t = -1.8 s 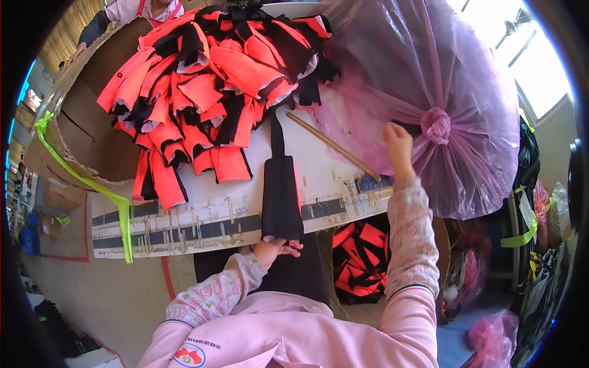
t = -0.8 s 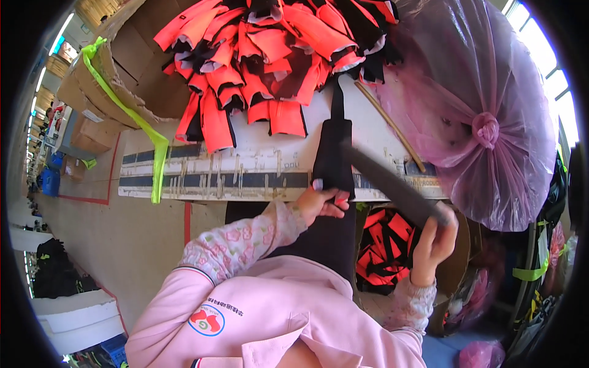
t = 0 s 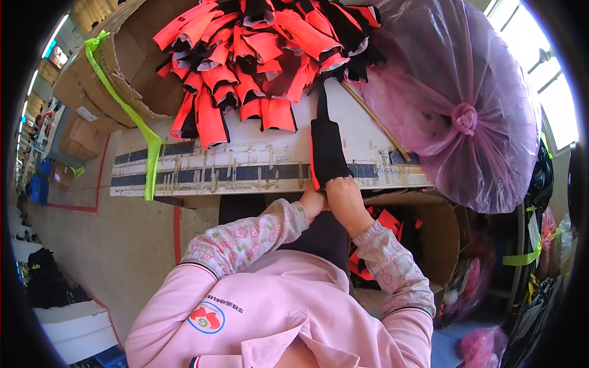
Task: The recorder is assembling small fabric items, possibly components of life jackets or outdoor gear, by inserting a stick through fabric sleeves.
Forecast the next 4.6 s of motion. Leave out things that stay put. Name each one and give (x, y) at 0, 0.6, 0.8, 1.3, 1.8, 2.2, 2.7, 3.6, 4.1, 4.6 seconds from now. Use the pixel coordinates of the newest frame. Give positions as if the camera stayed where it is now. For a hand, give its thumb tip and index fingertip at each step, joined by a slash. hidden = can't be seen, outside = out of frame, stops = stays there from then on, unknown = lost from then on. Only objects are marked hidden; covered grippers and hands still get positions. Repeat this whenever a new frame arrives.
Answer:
black and orange strapped pouch: (329, 153) (328, 167) (325, 163) (323, 156) (319, 161) (315, 159) (311, 157) (310, 156) (314, 158) (310, 155)
left hand: (332, 193)/(334, 182) (328, 208)/(330, 193) (325, 203)/(329, 195) (324, 201)/(326, 204) (315, 198)/(318, 190) (316, 201)/(317, 204) (315, 189)/(322, 196) (316, 194)/(321, 197) (309, 202)/(312, 198) (307, 190)/(312, 199)
right hand: (332, 192)/(331, 189) (321, 211)/(318, 198) (317, 205)/(317, 196) (311, 202)/(314, 206) (303, 203)/(308, 209) (301, 200)/(304, 207) (329, 198)/(341, 191) (322, 192)/(321, 177) (323, 206)/(318, 191) (318, 212)/(315, 195)

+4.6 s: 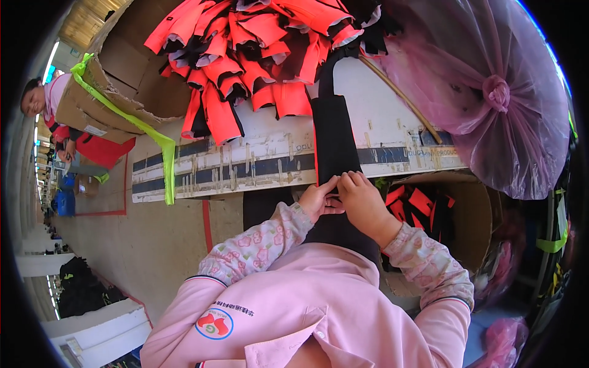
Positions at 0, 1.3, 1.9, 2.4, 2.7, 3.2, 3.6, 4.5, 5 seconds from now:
black and orange strapped pouch: (336, 140) (335, 144) (371, 173) (473, 213) (484, 237) hidden hidden hidden hidden
black and orange pouch with buckle: hidden hidden hidden hidden hidden (270, 24) (336, 171) (345, 140) (343, 143)
left hand: (335, 178)/(342, 187) (346, 183)/(349, 199) (343, 138)/(362, 135) (325, 155)/(332, 153) (296, 54)/(283, 47) (281, 48)/(262, 31) (340, 212)/(340, 195) (338, 178)/(350, 180) (340, 179)/(347, 180)
right hand: (348, 203)/(344, 183) (357, 198)/(349, 177) (383, 216)/(383, 204) (501, 228)/(506, 213) (537, 231)/(536, 224) (365, 174)/(359, 167) (347, 145)/(357, 121) (358, 179)/(353, 150) (360, 182)/(357, 153)

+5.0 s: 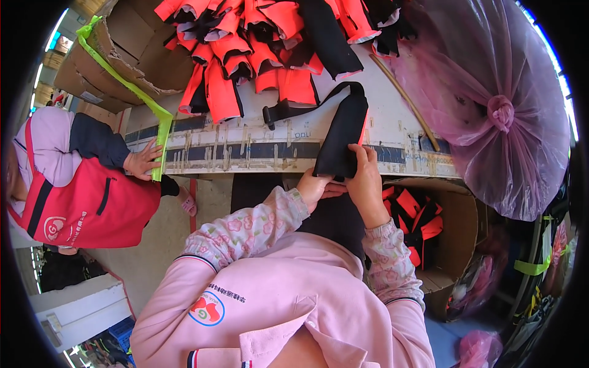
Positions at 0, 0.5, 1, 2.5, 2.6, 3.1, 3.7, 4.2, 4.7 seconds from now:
wooden stick: (407, 100) (407, 100) (407, 100) (407, 100) (407, 100) (400, 94) (382, 208) (370, 221) (352, 195)
black and orange pouch with buckle: (341, 136) (338, 137) (338, 138) (340, 143) (341, 143) (342, 143) (348, 142) (351, 148) (350, 147)
left hand: (334, 171)/(341, 174) (336, 170)/(344, 175) (333, 171)/(345, 178) (338, 176)/(347, 176) (339, 176)/(348, 176) (340, 176)/(349, 179) (344, 177)/(354, 184) (349, 183)/(355, 187) (354, 198)/(355, 193)

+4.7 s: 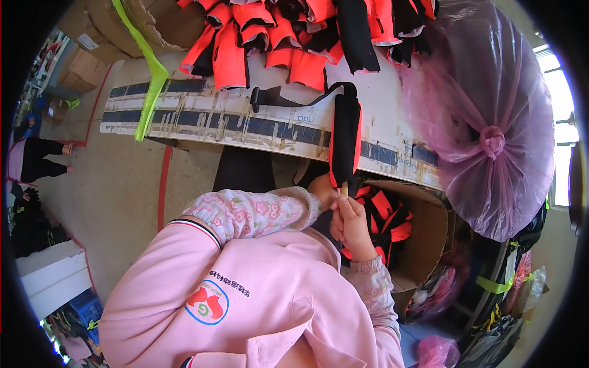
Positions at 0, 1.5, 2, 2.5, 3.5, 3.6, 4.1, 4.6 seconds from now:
wooden stick: (344, 187) (352, 203) (352, 198) (347, 201) (350, 206) (351, 213) (411, 128) (402, 108)
left hand: (341, 190)/(342, 185) (341, 176)/(345, 183) (343, 183)/(346, 187) (339, 168)/(348, 174) (339, 173)/(345, 179) (337, 170)/(343, 177) (334, 160)/(339, 170) (324, 170)/(331, 178)
right hand: (345, 200)/(336, 210) (346, 239)/(335, 249) (349, 211)/(338, 220) (343, 238)/(332, 249) (344, 237)/(342, 244) (354, 256)/(354, 260) (424, 174)/(428, 174) (489, 113)/(492, 112)

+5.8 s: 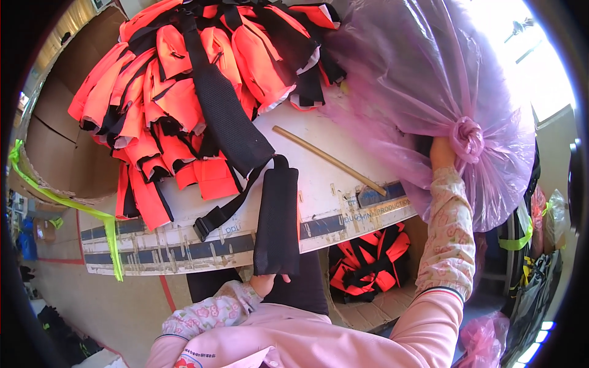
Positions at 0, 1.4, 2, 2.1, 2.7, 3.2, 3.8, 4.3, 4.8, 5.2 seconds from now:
black and orange pouch with buckle: (277, 221) (279, 205) (285, 208) (282, 210) (287, 228) (282, 218) (291, 218) (291, 212) (283, 209) (290, 211)
dark gray foam pad: (425, 145) (334, 296) (293, 337) (291, 336) (290, 276) hidden hidden hidden hidden hidden
left hand: (280, 264)/(289, 266) (288, 242)/(301, 243) (302, 248)/(308, 243) (301, 249)/(306, 243) (290, 251)/(299, 242) (294, 257)/(299, 250) (294, 261)/(297, 247) (296, 261)/(299, 258) (290, 251)/(291, 250) (300, 250)/(305, 248)
right hand: (439, 133)/(439, 128) (385, 308)/(375, 296) (331, 352)/(311, 349) (328, 350)/(306, 346) (304, 292)/(300, 275) (297, 261)/(298, 260) (287, 269)/(287, 270) (285, 264)/(287, 260) (280, 256)/(284, 248) (282, 254)/(290, 256)

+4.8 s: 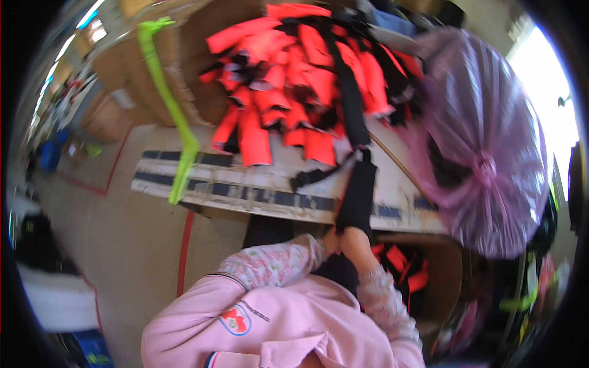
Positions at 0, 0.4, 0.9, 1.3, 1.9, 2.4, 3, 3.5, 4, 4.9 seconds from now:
wooden stick: (399, 167) (399, 167) (399, 167) (399, 167) (399, 167) (399, 167) (399, 167) (399, 167) (399, 167) (412, 171)
black and orange pouch with buckle: (357, 196) (361, 200) (360, 199) (353, 196) (358, 197) (352, 195) (347, 195) (388, 218) (365, 238) (340, 211)
left hand: (348, 234)/(349, 235) (356, 238)/(360, 237) (357, 236)/(360, 240) (349, 229)/(351, 232) (339, 230)/(344, 232) (340, 230)/(339, 238) (339, 232)/(340, 242) (349, 217)/(360, 233) (363, 212)/(373, 204) (309, 168)/(322, 166)
right hand: (343, 232)/(347, 227) (344, 233)/(348, 238) (343, 250)/(350, 251) (361, 234)/(361, 206) (349, 242)/(348, 222) (344, 220)/(352, 196) (340, 223)/(347, 200) (402, 247)/(405, 235) (376, 273)/(375, 259) (430, 212)/(430, 211)

